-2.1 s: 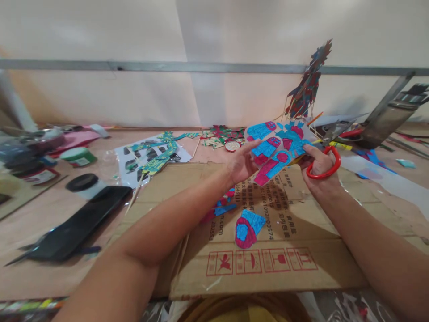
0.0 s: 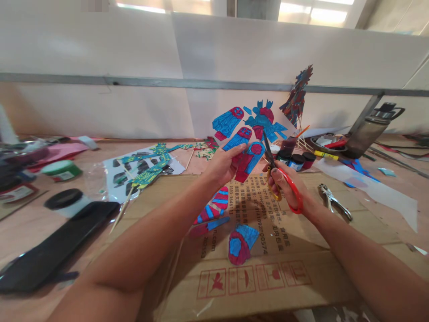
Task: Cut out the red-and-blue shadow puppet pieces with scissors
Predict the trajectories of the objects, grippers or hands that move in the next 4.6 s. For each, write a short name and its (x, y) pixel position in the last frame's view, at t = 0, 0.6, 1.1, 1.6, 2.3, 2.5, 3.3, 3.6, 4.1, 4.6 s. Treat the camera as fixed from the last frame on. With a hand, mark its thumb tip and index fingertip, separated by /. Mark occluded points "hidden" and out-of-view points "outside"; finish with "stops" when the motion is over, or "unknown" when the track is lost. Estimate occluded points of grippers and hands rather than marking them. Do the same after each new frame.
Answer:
sheet of red-and-blue puppet limb pieces: (239, 142) (238, 141) (237, 141) (238, 140) (239, 141) (238, 140) (241, 142) (243, 142) (247, 148) (250, 149)
spiky red-and-blue puppet head piece: (264, 122) (265, 122) (265, 122) (268, 124) (271, 129) (270, 131) (273, 135) (277, 133) stops
left hand: (247, 144)/(242, 135) (247, 144)/(242, 138) (246, 145)/(240, 135) (248, 145)/(244, 135) (250, 147)/(246, 138) (248, 146)/(244, 137) (252, 150)/(247, 141) (254, 150)/(248, 140) (248, 142)/(244, 138) (252, 145)/(249, 140)

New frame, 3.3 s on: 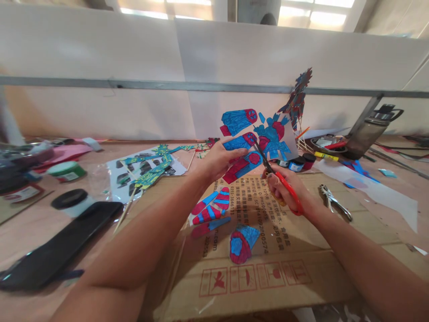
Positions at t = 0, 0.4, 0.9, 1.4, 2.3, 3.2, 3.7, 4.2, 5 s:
sheet of red-and-blue puppet limb pieces: (242, 143) (244, 143) (248, 149) (251, 150) (256, 154) (259, 156) (252, 154) (253, 156) (247, 154)
spiky red-and-blue puppet head piece: (273, 136) (277, 135) (277, 132) (279, 133) (283, 133) (286, 135) (280, 138) (279, 138) (272, 141)
left hand: (253, 151)/(248, 143) (255, 151)/(249, 142) (249, 144)/(245, 139) (253, 146)/(250, 141) (256, 149)/(253, 144) (258, 151)/(254, 148) (253, 150)/(249, 147) (253, 152)/(250, 146) (249, 150)/(247, 145)

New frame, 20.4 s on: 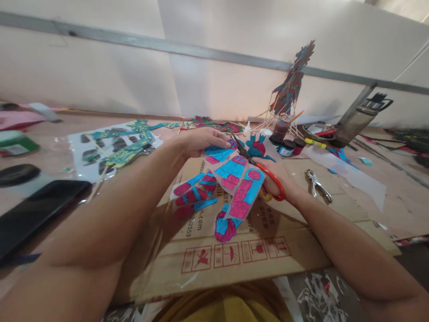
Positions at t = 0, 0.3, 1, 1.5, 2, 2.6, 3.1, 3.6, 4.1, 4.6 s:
red and yellow handled scissors: (257, 167) (257, 170) (288, 150) (288, 150) (279, 151) (279, 151) (277, 150) (286, 148) (296, 145) (291, 145)
sheet of red-and-blue puppet limb pieces: (233, 174) (219, 180) (250, 160) (276, 178) stops
spiky red-and-blue puppet head piece: (257, 149) (242, 174) (242, 174) (242, 174) (239, 172) (235, 164) (238, 147) (259, 123) (275, 134) (265, 128)
left hand: (231, 150)/(230, 148) (223, 157)/(222, 155) (234, 147)/(232, 146) (246, 156)/(245, 155) (238, 170)/(245, 158) (233, 164)/(236, 156) (235, 145)/(234, 141) (251, 125)/(241, 124) (266, 146)/(263, 139) (259, 137)/(256, 135)
right hand: (245, 169)/(254, 176) (246, 166)/(256, 180) (277, 142)/(282, 150) (279, 143)/(282, 148) (273, 148)/(273, 152) (270, 150)/(277, 155) (263, 146)/(267, 148) (278, 139)/(273, 145) (276, 141)/(278, 145) (277, 138)/(280, 137)

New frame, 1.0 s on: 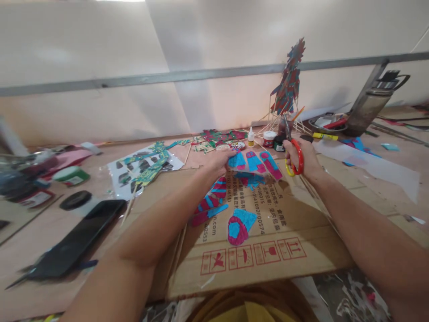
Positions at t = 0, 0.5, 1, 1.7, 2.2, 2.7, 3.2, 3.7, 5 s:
red and yellow handled scissors: (292, 148) (292, 148) (284, 150) (283, 151) (279, 150) (287, 147) (296, 143) (290, 144) (276, 154)
sheet of red-and-blue puppet limb pieces: (254, 163) (282, 178) stops
spiky red-and-blue puppet head piece: (250, 178) (250, 178) (246, 176) (241, 169) (239, 154) (255, 128) (269, 137) (257, 134) (240, 118)
left hand: (240, 152)/(237, 152) (252, 159)/(251, 158) (246, 174)/(252, 161) (241, 168)/(243, 160) (239, 151)/(237, 148) (251, 130)/(241, 131) (267, 148)/(264, 142) (258, 140)/(255, 139) (240, 121)/(239, 122)
right hand: (280, 142)/(286, 149) (281, 142)/(286, 147) (276, 148)/(278, 152) (273, 150)/(281, 154) (263, 148)/(269, 149) (276, 140)/(274, 145) (275, 142)/(279, 145) (274, 139)/(279, 138) (266, 146)/(266, 156)

